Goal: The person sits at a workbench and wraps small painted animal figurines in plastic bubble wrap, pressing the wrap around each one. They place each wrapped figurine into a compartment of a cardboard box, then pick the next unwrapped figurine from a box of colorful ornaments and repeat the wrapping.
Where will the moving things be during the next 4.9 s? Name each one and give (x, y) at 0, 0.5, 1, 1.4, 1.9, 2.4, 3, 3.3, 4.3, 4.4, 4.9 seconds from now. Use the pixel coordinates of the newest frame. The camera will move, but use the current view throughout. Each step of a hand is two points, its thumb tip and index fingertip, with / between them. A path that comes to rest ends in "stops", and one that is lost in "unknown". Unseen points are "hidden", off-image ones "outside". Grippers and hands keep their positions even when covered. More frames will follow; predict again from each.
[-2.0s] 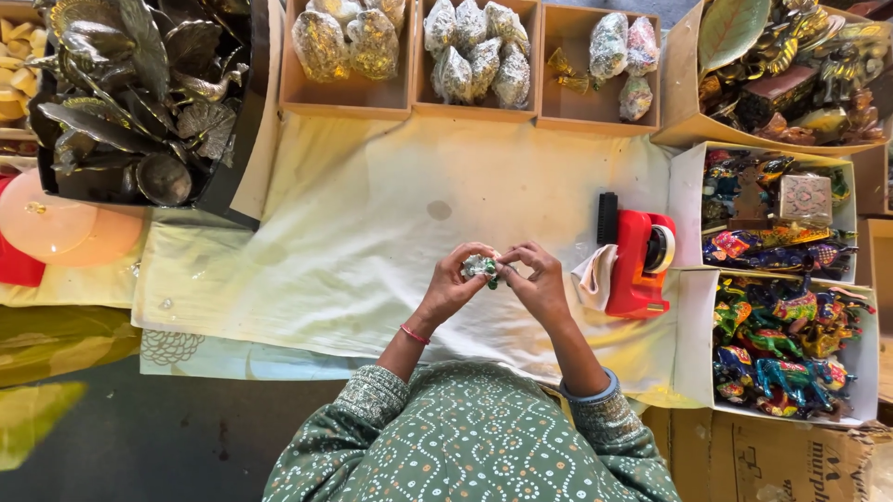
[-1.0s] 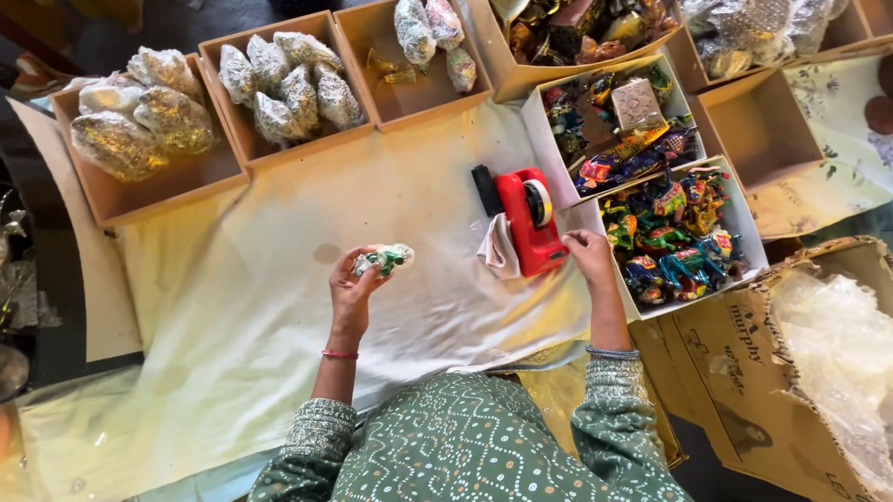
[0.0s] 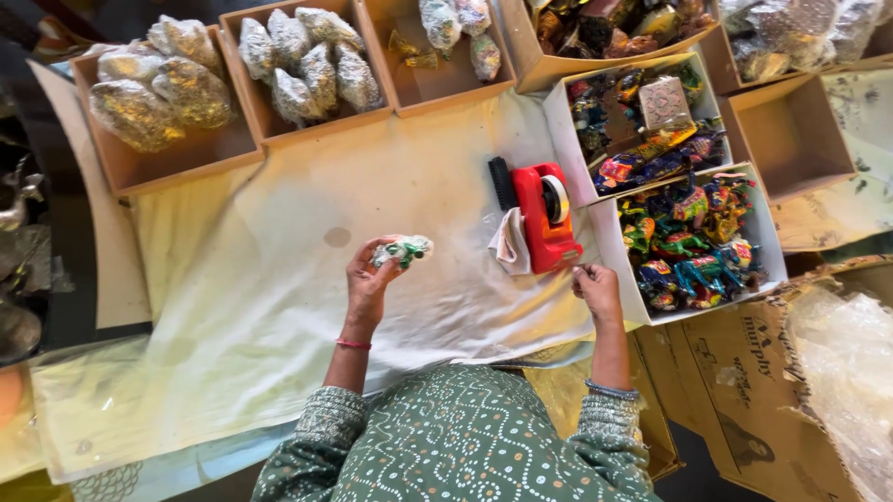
bubble-wrapped painted figurine: (402, 252) (422, 267) (414, 275) (426, 281) (431, 287) (435, 294) (416, 252) (424, 248) (402, 242) (406, 245) (409, 259)
left hand: (396, 257)/(391, 241) (417, 272)/(418, 254) (424, 274)/(424, 260) (424, 284)/(428, 263) (430, 289)/(437, 273) (426, 298)/(435, 279) (403, 257)/(401, 228) (390, 257)/(407, 234) (391, 261)/(398, 241) (397, 267)/(398, 245) (396, 266)/(398, 237)
right hand: (574, 267)/(572, 271) (487, 277)/(492, 271) (427, 277)/(435, 269) (438, 280)/(443, 268) (443, 278)/(442, 267) (443, 279)/(451, 264) (429, 284)/(444, 237) (430, 260)/(442, 223) (411, 273)/(419, 237) (409, 272)/(418, 239) (415, 278)/(426, 246)

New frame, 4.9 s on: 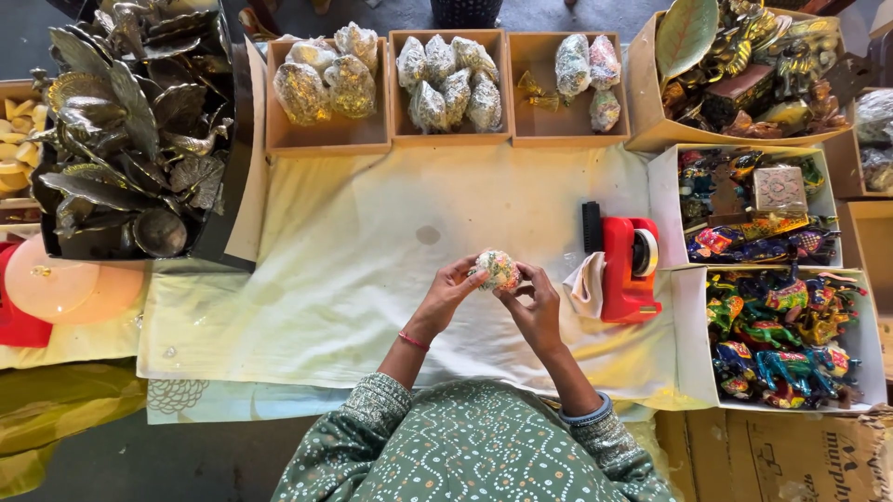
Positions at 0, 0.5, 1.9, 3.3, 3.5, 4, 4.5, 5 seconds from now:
left hand: (483, 273)/(489, 249) (473, 273)/(485, 257) (489, 289)/(495, 266) (500, 292)/(500, 267) (504, 300)/(506, 270) (505, 302)/(506, 274) (503, 298)/(502, 270) (503, 297)/(500, 270)
right hand: (497, 289)/(514, 262) (495, 288)/(514, 254) (503, 302)/(514, 266) (512, 278)/(516, 255) (513, 285)/(516, 259) (516, 276)/(515, 255) (517, 272)/(515, 252) (511, 271)/(512, 253)

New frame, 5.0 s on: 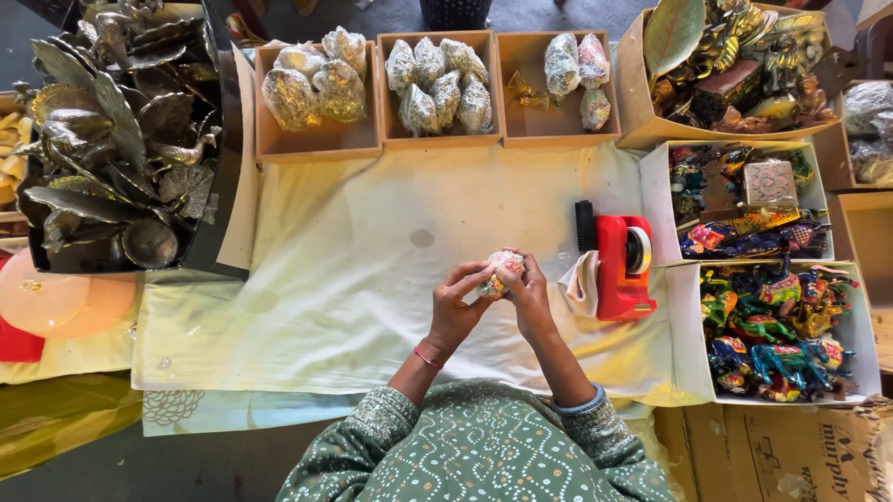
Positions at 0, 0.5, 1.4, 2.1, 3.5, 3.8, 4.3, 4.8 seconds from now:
bubble-wrapped painted figurine: (501, 273) (508, 269) (494, 261) (493, 264) (486, 274) (483, 270) (485, 274) (492, 260)
left hand: (497, 295)/(494, 268) (483, 269)/(493, 256) (476, 267)/(486, 259) (472, 271)/(484, 265) (463, 274)/(485, 268) (457, 268)/(479, 265) (458, 272)/(484, 266) (465, 261)/(483, 254)
right hand: (504, 269)/(505, 250) (521, 270)/(514, 233) (486, 288)/(504, 228) (491, 283)/(509, 232) (505, 271)/(508, 249) (510, 265)/(504, 248) (512, 268)/(510, 257) (521, 252)/(519, 232)

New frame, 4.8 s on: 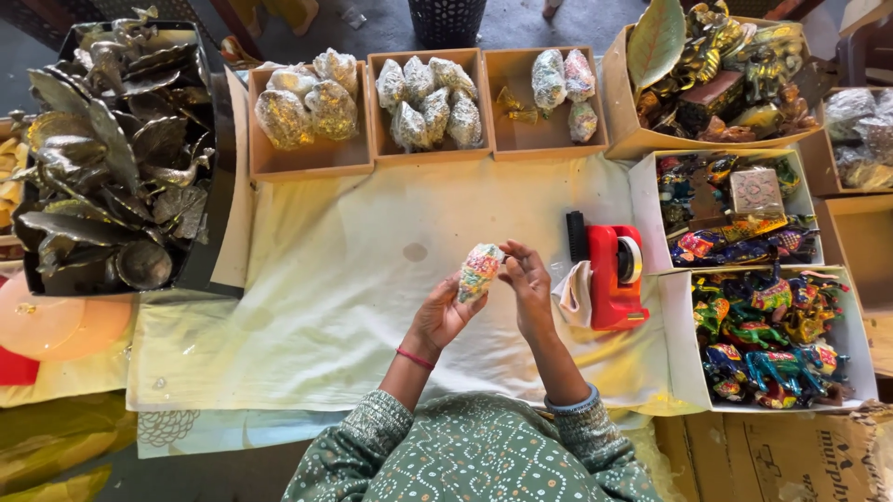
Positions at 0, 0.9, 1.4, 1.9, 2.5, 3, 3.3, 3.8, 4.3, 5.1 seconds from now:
bubble-wrapped painted figurine: (480, 271) (480, 268) (476, 267) (470, 268) (476, 270) (474, 271) (474, 270) (474, 270) (474, 273) (471, 254)
left hand: (453, 273)/(472, 265) (464, 268)/(476, 259) (457, 266)/(473, 256) (462, 272)/(474, 260) (464, 275)/(478, 264) (463, 274)/(473, 260) (463, 275)/(472, 263) (458, 268)/(470, 257) (471, 283)/(477, 261) (467, 261)/(471, 241)
right hand: (508, 262)/(507, 243) (482, 290)/(500, 257) (475, 287)/(498, 253) (471, 287)/(484, 261) (473, 290)/(488, 268) (473, 288)/(499, 257) (471, 288)/(487, 265) (499, 277)/(493, 260) (488, 280)/(487, 255) (483, 267)/(495, 239)

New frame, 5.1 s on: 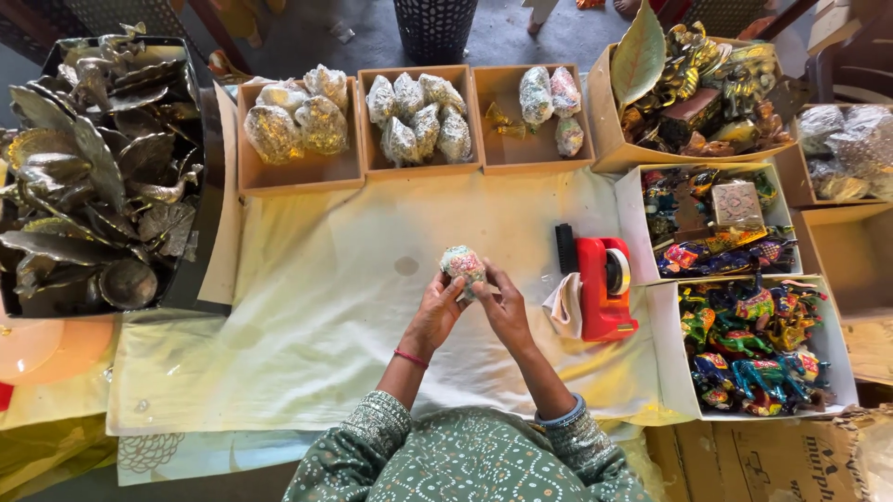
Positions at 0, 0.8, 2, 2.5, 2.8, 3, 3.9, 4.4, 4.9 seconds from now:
bubble-wrapped painted figurine: (463, 269) (570, 141) (552, 133) stops
left hand: (460, 278)/(463, 257) (445, 285)/(426, 262) (445, 287)/(426, 263) (446, 289)/(427, 264) (445, 287)/(427, 263) (447, 284)/(428, 261) (425, 303)/(436, 307) (423, 304)/(431, 307) (414, 305)/(422, 310)
right hand: (476, 283)/(487, 255) (564, 150)/(584, 143) (549, 139)/(564, 136) (551, 142)/(570, 140) (558, 185)/(563, 184) (521, 292)/(525, 285) (523, 380)/(528, 366) (716, 364)/(722, 360) (782, 371)/(800, 372)

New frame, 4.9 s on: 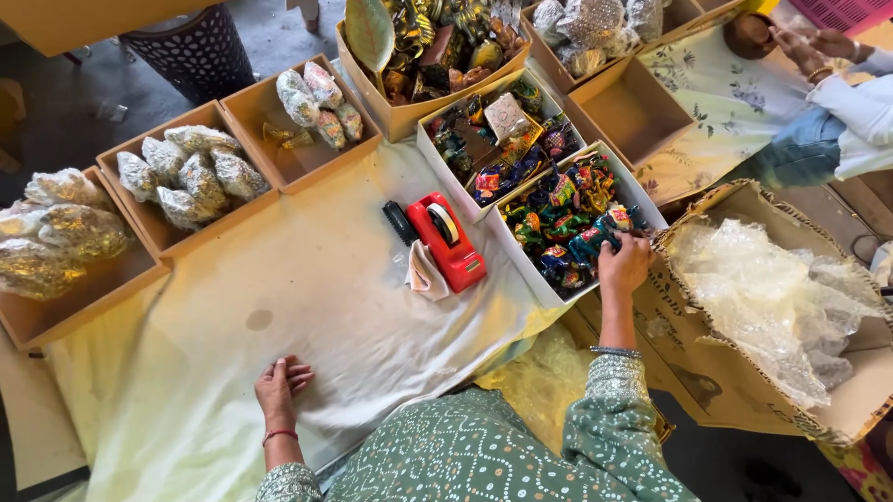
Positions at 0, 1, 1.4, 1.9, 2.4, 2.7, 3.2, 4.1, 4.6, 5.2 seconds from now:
teal painted animal figurine: (592, 240) (592, 240) (592, 240) (567, 227) (568, 244) stops
right hand: (606, 245)/(617, 239) (631, 196)/(631, 193) (615, 239)/(634, 231) (549, 225)/(577, 213) (565, 244)/(580, 225) (598, 190)/(608, 182) (586, 187)/(597, 146) (632, 195)/(635, 193) (578, 236)/(580, 234) (577, 240)/(581, 233)

